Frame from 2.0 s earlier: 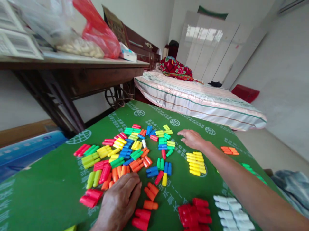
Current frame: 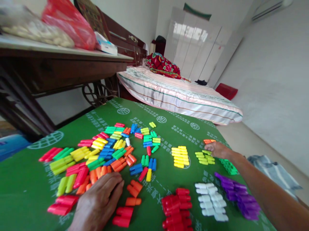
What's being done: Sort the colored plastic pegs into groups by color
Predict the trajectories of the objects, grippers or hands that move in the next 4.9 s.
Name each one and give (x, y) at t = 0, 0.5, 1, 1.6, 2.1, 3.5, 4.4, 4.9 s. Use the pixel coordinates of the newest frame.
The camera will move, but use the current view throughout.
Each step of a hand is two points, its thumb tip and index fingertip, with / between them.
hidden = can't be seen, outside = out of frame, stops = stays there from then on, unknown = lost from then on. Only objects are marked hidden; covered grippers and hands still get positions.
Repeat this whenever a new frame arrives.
lime green peg cluster: (145, 131) (145, 131) (145, 131) (145, 131) (145, 132) (197, 149) (197, 150) hidden

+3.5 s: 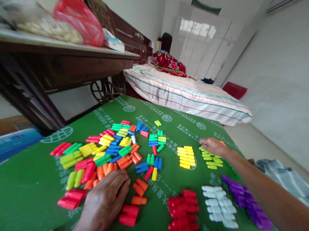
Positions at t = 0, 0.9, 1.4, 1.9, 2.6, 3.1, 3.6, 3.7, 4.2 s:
lime green peg pair: (158, 123) (158, 123) (156, 123) hidden hidden (210, 149) hidden hidden hidden
right hand: (203, 147)/(201, 148) (197, 135)/(198, 137) (159, 126)/(159, 123) (168, 127)/(170, 126) (209, 144)/(210, 145) (209, 145)/(212, 149) (202, 142)/(205, 146) (185, 142)/(186, 145) (161, 142)/(163, 140)

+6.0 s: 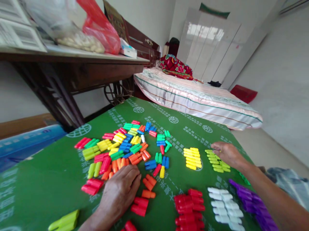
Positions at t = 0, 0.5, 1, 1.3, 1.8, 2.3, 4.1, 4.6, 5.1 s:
yellow peg: (162, 171) (162, 171) (165, 180) (163, 179) (198, 166) (199, 166) hidden hidden hidden
lime green peg pair: (65, 222) (65, 222) (65, 222) (65, 222) (65, 222) (65, 222) (185, 155) (220, 153) (220, 154)
left hand: (140, 176)/(141, 174) (139, 177)/(141, 177) (138, 178)/(140, 182) (138, 178)/(140, 182) (138, 177)/(140, 180) (139, 177)/(140, 181) (141, 180)/(141, 184) (143, 179)/(142, 181) (143, 180)/(142, 184)

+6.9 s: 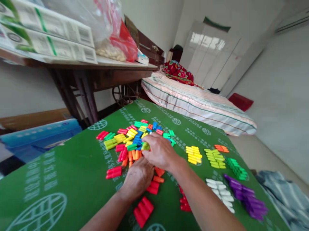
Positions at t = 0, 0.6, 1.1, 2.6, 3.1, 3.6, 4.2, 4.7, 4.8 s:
lime green peg pair: (145, 147) (211, 151) (211, 150) hidden hidden hidden hidden hidden hidden
lime green peg cluster: (111, 144) (111, 144) (111, 144) (106, 155) (206, 143) (216, 154) (214, 153) hidden hidden
right hand: (146, 151)/(142, 144) (214, 153)/(212, 147) (211, 151)/(213, 149) (111, 157)/(108, 155) (203, 145)/(204, 143) (215, 158)/(218, 157) (223, 150)/(224, 151) (172, 142)/(171, 142) (160, 140)/(159, 140)

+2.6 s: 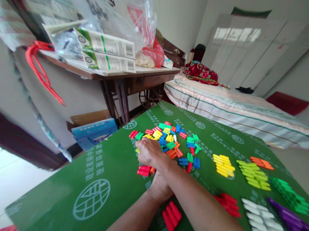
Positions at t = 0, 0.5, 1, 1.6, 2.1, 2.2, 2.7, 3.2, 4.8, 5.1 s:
lime green peg cluster: (138, 150) (241, 152) (255, 166) (252, 165) hidden hidden hidden hidden hidden hidden
left hand: (179, 173)/(178, 177) (180, 168)/(179, 172) (180, 168)/(179, 172) (180, 168)/(179, 171) (179, 170)/(179, 175) (178, 170)/(179, 175) (176, 172)/(178, 177) (177, 170)/(178, 175) (180, 166)/(179, 169) (179, 168)/(178, 173)
right hand: (142, 152)/(139, 150) (237, 153)/(239, 150) (252, 170)/(258, 171) (266, 163)/(268, 164) (199, 145)/(198, 145) (186, 142)/(184, 142) (168, 133)/(163, 131) (171, 133)/(168, 128) (270, 161)/(270, 163) (248, 170)/(243, 172)

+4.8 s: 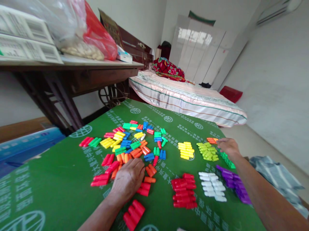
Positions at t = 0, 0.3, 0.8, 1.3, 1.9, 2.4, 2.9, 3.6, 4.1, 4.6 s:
left hand: (144, 167)/(144, 171) (143, 170)/(142, 175) (141, 171)/(141, 177) (141, 172)/(141, 177) (143, 175)/(142, 181) (142, 175)/(142, 181) (149, 184)/(152, 185) (148, 186)/(149, 186) (154, 184)/(155, 177) (152, 182)/(152, 178)
right hand: (216, 141)/(217, 142) (196, 154)/(195, 156) outside outside outside outside outside outside outside outside

